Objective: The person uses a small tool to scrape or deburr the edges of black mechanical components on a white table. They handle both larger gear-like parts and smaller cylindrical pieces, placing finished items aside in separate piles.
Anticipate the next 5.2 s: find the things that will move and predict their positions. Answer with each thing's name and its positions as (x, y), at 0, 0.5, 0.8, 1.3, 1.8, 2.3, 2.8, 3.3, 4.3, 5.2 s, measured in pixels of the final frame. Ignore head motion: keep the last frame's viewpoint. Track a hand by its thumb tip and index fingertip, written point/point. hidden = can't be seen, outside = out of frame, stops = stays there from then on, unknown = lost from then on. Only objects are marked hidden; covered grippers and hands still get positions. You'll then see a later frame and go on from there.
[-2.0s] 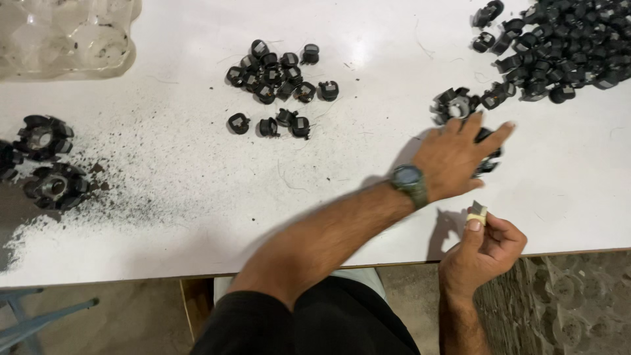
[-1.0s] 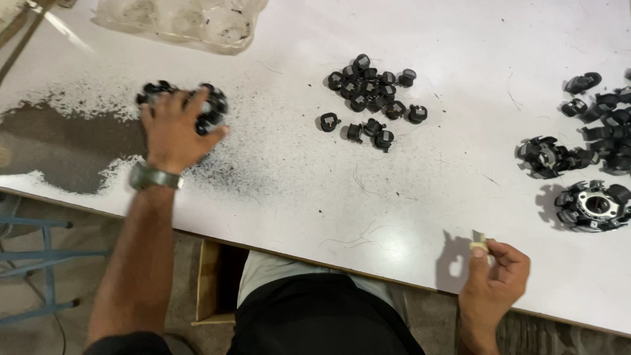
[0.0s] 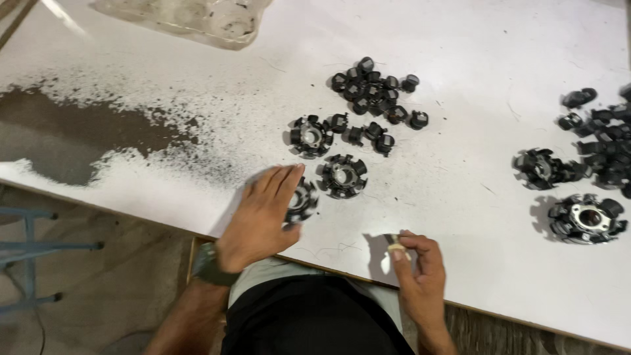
small blade with taped handle: (395, 247) (399, 238) (381, 240) (386, 244) (377, 255) (376, 255) (377, 256) (380, 254) (380, 242) (374, 256)
black gear-like stator: (296, 200) (357, 241) (357, 238) (368, 239) (358, 239) (358, 239) (358, 240) (358, 240) stops
left hand: (309, 227)/(295, 160) (365, 272)/(362, 212) (362, 249)/(353, 235) (362, 258)/(368, 241) (356, 243)/(357, 233) (360, 245)/(360, 237) (356, 243)/(353, 238) (352, 238)/(349, 229) (347, 239)/(352, 231) (343, 241)/(346, 232)
right hand: (398, 253)/(405, 242) (397, 249)/(396, 242) (376, 241)/(383, 234) (379, 246)/(391, 236) (371, 255)/(379, 247) (370, 253)/(375, 245) (371, 255)/(378, 248) (374, 252)/(380, 244) (375, 245)/(381, 239) (366, 255)/(371, 247)

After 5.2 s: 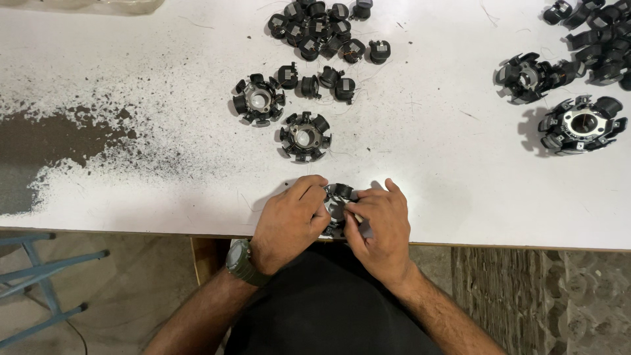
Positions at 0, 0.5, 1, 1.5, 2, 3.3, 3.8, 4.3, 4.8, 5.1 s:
small blade with taped handle: (355, 215) (345, 204) (446, 160) (357, 209) (353, 208) (340, 202) (352, 204) (356, 198) (348, 202) (349, 205)
black gear-like stator: (334, 209) (335, 210) (429, 164) (442, 162) stops
black gear-like stator: (305, 136) (305, 136) (317, 154) (329, 196) (329, 197) (328, 198) (325, 198) (328, 200) stops
left hand: (321, 206)/(321, 196) (326, 209)/(324, 202) (338, 174)/(324, 113) (335, 203)/(328, 187) (331, 200)/(325, 193) (329, 201)/(325, 198) (326, 194)/(319, 180) (323, 187)/(324, 179) (323, 192)/(324, 183) (321, 197)/(319, 190)
right hand: (348, 215)/(350, 207) (344, 215)/(346, 206) (440, 164)/(450, 157) (352, 211)/(358, 200) (348, 208)/(351, 198) (343, 210)/(342, 200) (346, 202)/(350, 196) (350, 201)/(353, 193) (345, 209)/(347, 200) (345, 208)/(348, 199)

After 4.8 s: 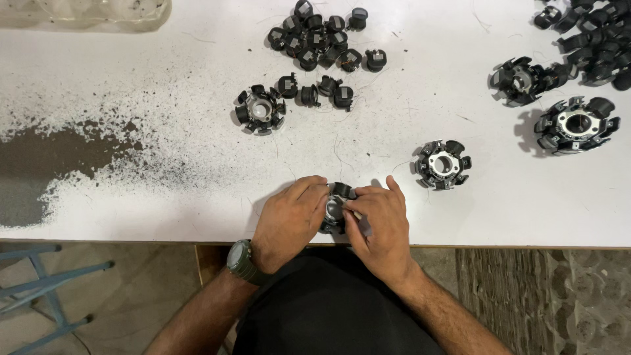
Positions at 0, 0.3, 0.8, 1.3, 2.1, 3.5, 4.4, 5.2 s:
small blade with taped handle: (350, 207) (351, 209) (344, 205) (356, 203) (435, 175) (343, 202) stops
black gear-like stator: (333, 207) (334, 207) (334, 211) (346, 211) (431, 174) stops
black gear-like stator: (259, 109) (259, 109) (259, 109) (259, 109) (320, 193) stops
left hand: (326, 197)/(326, 188) (324, 202)/(322, 196) (324, 207)/(322, 197) (331, 205)/(328, 200) (331, 220)/(328, 146) (325, 195)/(321, 192) (323, 205)/(322, 195) (321, 199)/(317, 195)
right hand: (348, 213)/(349, 205) (348, 213)/(350, 204) (343, 214)/(345, 205) (354, 210)/(357, 203) (430, 181)/(438, 174) (339, 204)/(341, 195) stops

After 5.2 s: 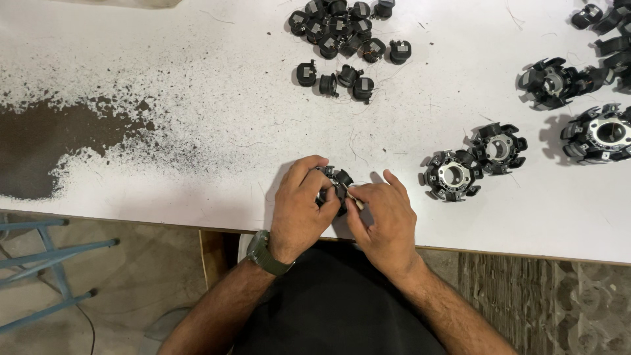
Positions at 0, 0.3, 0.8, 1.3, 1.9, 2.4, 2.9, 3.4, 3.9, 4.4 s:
left hand: (331, 192)/(327, 188) (328, 191)/(327, 183) (333, 191)/(331, 183) (332, 193)/(332, 184) (334, 193)/(331, 183) (331, 193)/(329, 185) (327, 194)/(327, 186) (327, 194)/(327, 188) (328, 192)/(323, 172) (330, 195)/(333, 181)

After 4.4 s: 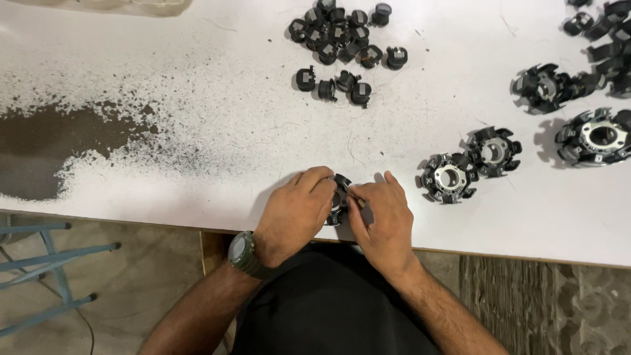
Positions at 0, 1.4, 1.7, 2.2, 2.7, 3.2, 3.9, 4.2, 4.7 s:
small blade with taped handle: (357, 199) (369, 210) (492, 215) (540, 211) (557, 214) (479, 146) (305, 55) (312, 86) (395, 185)
black gear-like stator: (448, 177) (448, 177) (448, 177) (481, 172) hidden hidden hidden hidden hidden
black gear-like stator: (331, 199) (334, 202) (369, 192) (481, 158) (603, 112) (606, 108) stops
bunch of small black cylindrical pieces: (341, 47) (341, 47) (341, 47) (341, 47) (341, 47) (341, 47) (301, 92) (291, 127) (284, 114)
left hand: (330, 197)/(332, 184) (307, 184)/(282, 150) (392, 213)/(380, 162) (476, 201)/(496, 135) (552, 168)/(580, 98) (289, 154)/(268, 109) (331, 134)/(308, 56) (310, 171)/(296, 92) (337, 162)/(318, 150)
right hand: (351, 201)/(354, 191) (365, 214)/(371, 205) (488, 222)/(505, 218) (535, 220)/(555, 218) (551, 220)/(569, 224) (480, 152)/(480, 150) (298, 39)/(303, 45) (315, 84)/(311, 84) (398, 196)/(400, 188)

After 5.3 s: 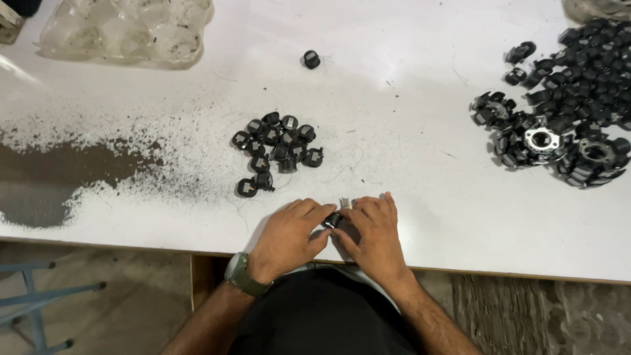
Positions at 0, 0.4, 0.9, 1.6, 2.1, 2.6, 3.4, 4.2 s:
small blade with taped handle: (346, 204) (344, 208) (343, 209) (345, 211) (339, 244) (338, 244) (329, 238) (352, 202)
left hand: (327, 234)/(333, 206) (329, 234)/(335, 228) (313, 260)/(303, 245) (317, 236)/(315, 228) (316, 234)/(316, 228) (319, 238)/(318, 230) (315, 234)/(315, 228) (322, 233)/(313, 220)
right hand: (336, 233)/(344, 212) (334, 237)/(343, 218) (330, 239)/(340, 217) (330, 239)/(341, 219) (334, 247)/(336, 235) (333, 248)/(334, 236) (331, 250)/(328, 242) (337, 238)/(344, 216)

